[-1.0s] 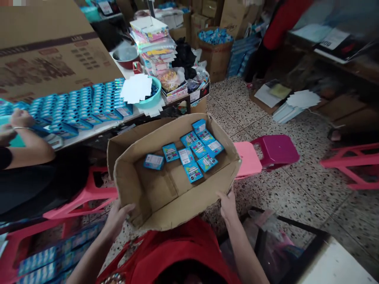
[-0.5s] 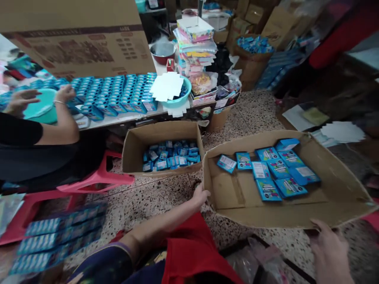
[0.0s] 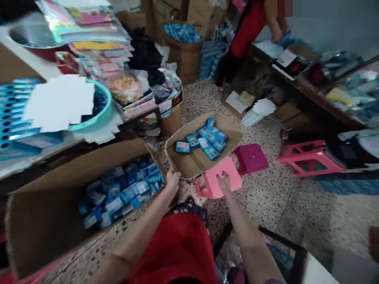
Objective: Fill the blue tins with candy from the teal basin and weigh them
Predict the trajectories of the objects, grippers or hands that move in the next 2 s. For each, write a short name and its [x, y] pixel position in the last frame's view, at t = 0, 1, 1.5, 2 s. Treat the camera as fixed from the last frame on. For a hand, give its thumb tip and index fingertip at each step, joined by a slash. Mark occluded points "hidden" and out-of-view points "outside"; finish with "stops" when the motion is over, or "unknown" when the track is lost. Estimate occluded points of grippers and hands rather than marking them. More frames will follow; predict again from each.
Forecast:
shallow cardboard box with a few blue tins: [222, 168] [197, 161] stops
long deep cardboard box: [86, 201] [86, 201] [106, 192] [130, 195]
light pink plastic stool: [219, 178] [235, 183] [229, 185] [201, 201]
right hand: [219, 171]/[223, 169] [228, 189]/[226, 183] [207, 188]/[209, 184] [63, 276]/[75, 249]

